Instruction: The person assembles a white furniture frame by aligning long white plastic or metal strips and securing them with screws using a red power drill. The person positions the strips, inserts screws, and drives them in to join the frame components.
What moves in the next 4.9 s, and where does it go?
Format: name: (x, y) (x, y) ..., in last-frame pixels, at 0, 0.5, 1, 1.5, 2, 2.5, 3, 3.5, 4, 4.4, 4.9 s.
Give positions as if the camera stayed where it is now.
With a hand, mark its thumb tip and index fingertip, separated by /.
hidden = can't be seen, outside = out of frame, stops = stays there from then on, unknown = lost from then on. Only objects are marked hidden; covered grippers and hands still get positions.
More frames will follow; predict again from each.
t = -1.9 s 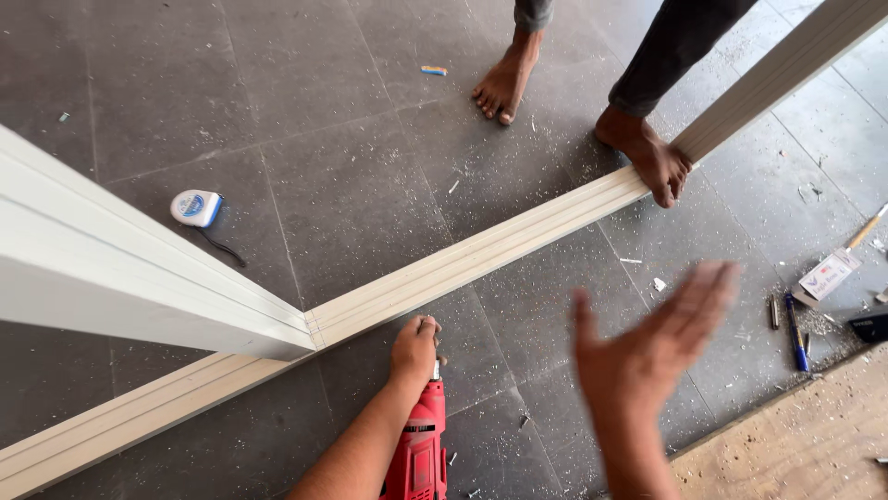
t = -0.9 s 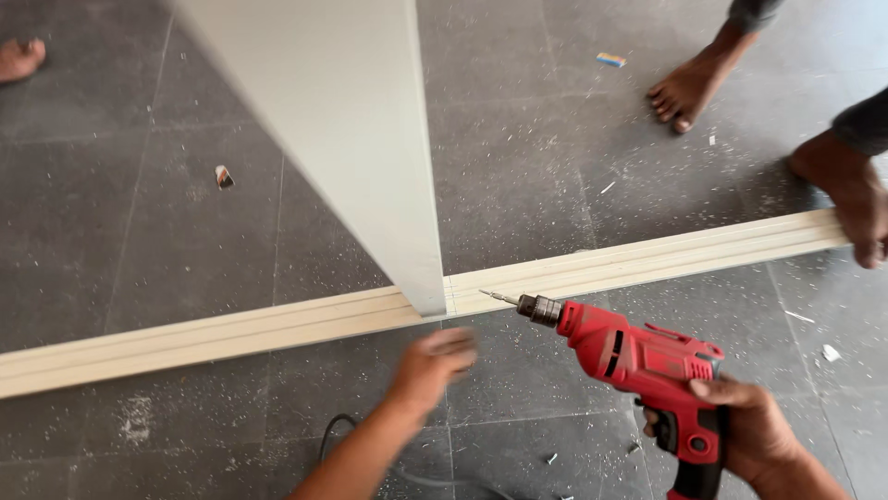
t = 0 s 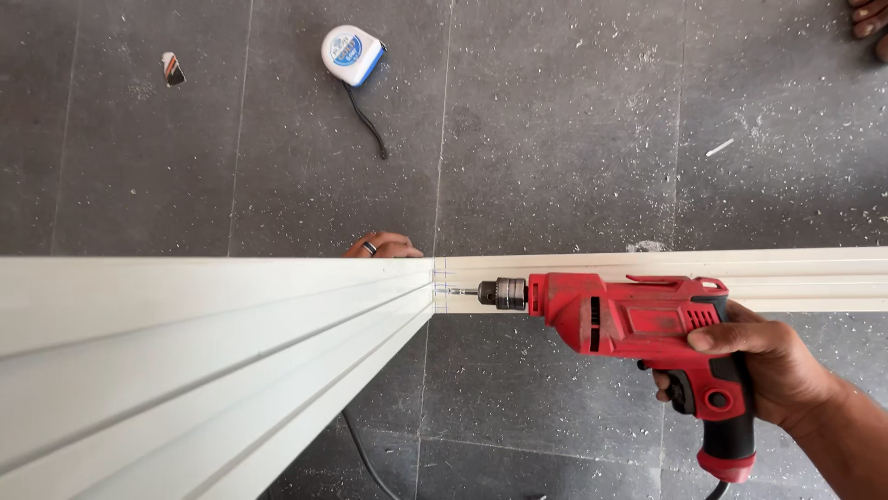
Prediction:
red power drill: (641, 322) (635, 327) (644, 336) (641, 341) (636, 343) (621, 331) (598, 343) (752, 419) (788, 413) (755, 433) (696, 390)
small metal screw: hidden hidden hidden hidden hidden hidden hidden hidden hidden (511, 267) (485, 274)
left hand: (423, 300)/(418, 260) (414, 307)/(417, 262) (422, 307)/(419, 265) (421, 306)/(418, 268) (421, 307)/(418, 267) (422, 300)/(420, 262) (422, 298)/(402, 232) (553, 495)/(547, 469) (497, 287)/(517, 283) (491, 260)/(514, 264) (469, 268)/(489, 275)
right hand: (698, 339)/(646, 325) (686, 334)/(643, 320) (679, 340)/(659, 344) (678, 364)/(656, 327) (678, 367)/(663, 326) (653, 366)/(622, 303) (642, 374)/(630, 336) (818, 469)/(760, 413) outside/(811, 364) outside/(772, 407) (735, 453)/(706, 349)

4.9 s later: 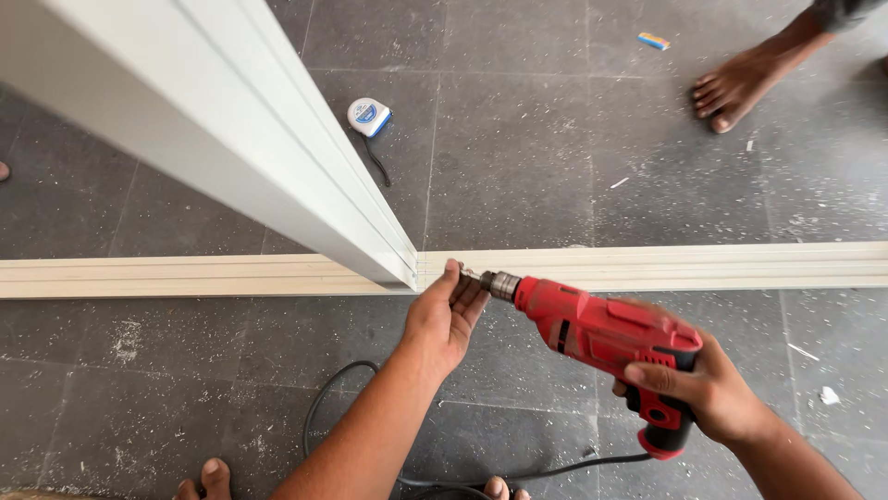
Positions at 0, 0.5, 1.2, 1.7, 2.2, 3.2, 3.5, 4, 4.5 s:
red power drill: (608, 337) (578, 304) (561, 301) (562, 312) (546, 299) (534, 291) (525, 282) (513, 309) outside
small metal screw: (462, 269) (428, 268) (420, 277) (419, 286) (410, 276) (401, 278) (397, 273) stops
left hand: (451, 264)/(465, 271) (415, 321)/(402, 312) (404, 308)/(401, 269) (404, 315)/(401, 274) (401, 310)/(395, 268) (394, 311)/(389, 272) (392, 309)/(388, 273) (401, 305)/(388, 278) (498, 492)/(512, 478)
right hand: (631, 371)/(615, 314) (606, 313)/(588, 306) (581, 297)/(558, 294) (583, 318)/(559, 301) (566, 308)/(538, 283) (547, 300)/(529, 276) (540, 287)/(523, 265) (531, 327)/(532, 314) outside/(879, 397)

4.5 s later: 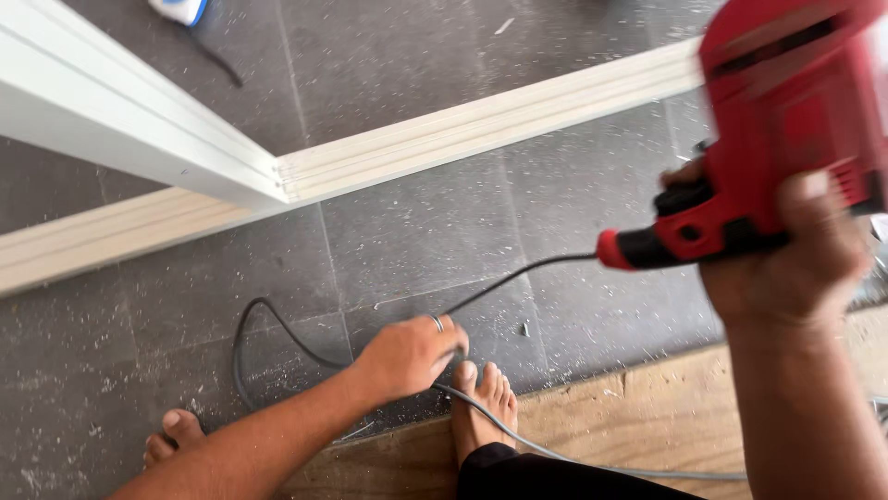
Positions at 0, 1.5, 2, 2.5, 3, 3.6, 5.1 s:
red power drill: (791, 118) outside outside outside outside (613, 20) (596, 130)
left hand: (452, 360)/(462, 343) (809, 258)/(843, 140) (825, 166)/(867, 48) outside outside (595, 74)/(594, 52) (612, 192)/(594, 155)
right hand: (790, 188)/(756, 137) outside (723, 219)/(741, 203) (657, 247)/(653, 240) (870, 113)/(870, 112) (755, 127)/(743, 125) (713, 46)/(689, 50)

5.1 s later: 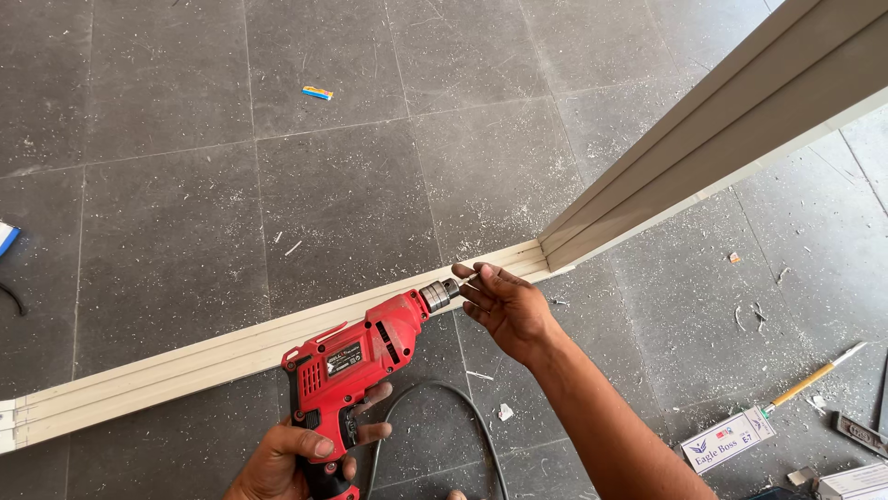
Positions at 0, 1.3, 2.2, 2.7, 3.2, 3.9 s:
red power drill: (350, 364) (373, 328) (418, 312) (419, 307) (404, 313) (422, 315)
small metal screw: (475, 275) (490, 253) (533, 259) (538, 260) (527, 269) (545, 272)
left hand: (328, 450)/(368, 378) (354, 395)/(383, 345) (389, 366)/(426, 328) (405, 340)/(410, 327) (386, 357)/(400, 335) (403, 361)/(415, 339)
right hand: (489, 267)/(473, 267) (557, 285)/(546, 243) (566, 297)/(551, 252) stops

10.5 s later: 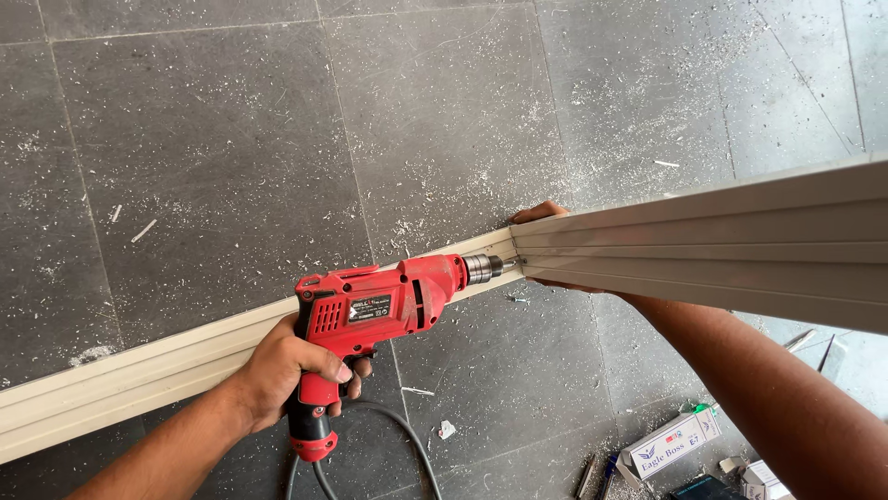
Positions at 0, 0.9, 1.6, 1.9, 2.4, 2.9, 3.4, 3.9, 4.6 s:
red power drill: (372, 308) (310, 270) (288, 306) (278, 306) (278, 309) (302, 307) (328, 296) (350, 295) (351, 295)
small metal screw: (516, 299) (519, 286) (488, 251) (483, 244) (480, 247) (503, 248) (497, 237) (504, 243) (506, 241)
left hand: (339, 373)/(366, 344) (284, 349)/(333, 292) (252, 387)/(308, 317) (245, 391)/(300, 321) (241, 394)/(300, 322) (267, 389)/(320, 319) (292, 373)/(340, 312) (315, 371)/(358, 311) (317, 369)/(358, 311)
right hand: (529, 283)/(514, 224) (502, 289)/(512, 282) (515, 231)/(503, 212) (510, 235)/(500, 221) (500, 233)/(487, 218) (528, 303)/(545, 299) (524, 269)/(517, 208) (526, 271)/(519, 215) (522, 274)/(516, 220)

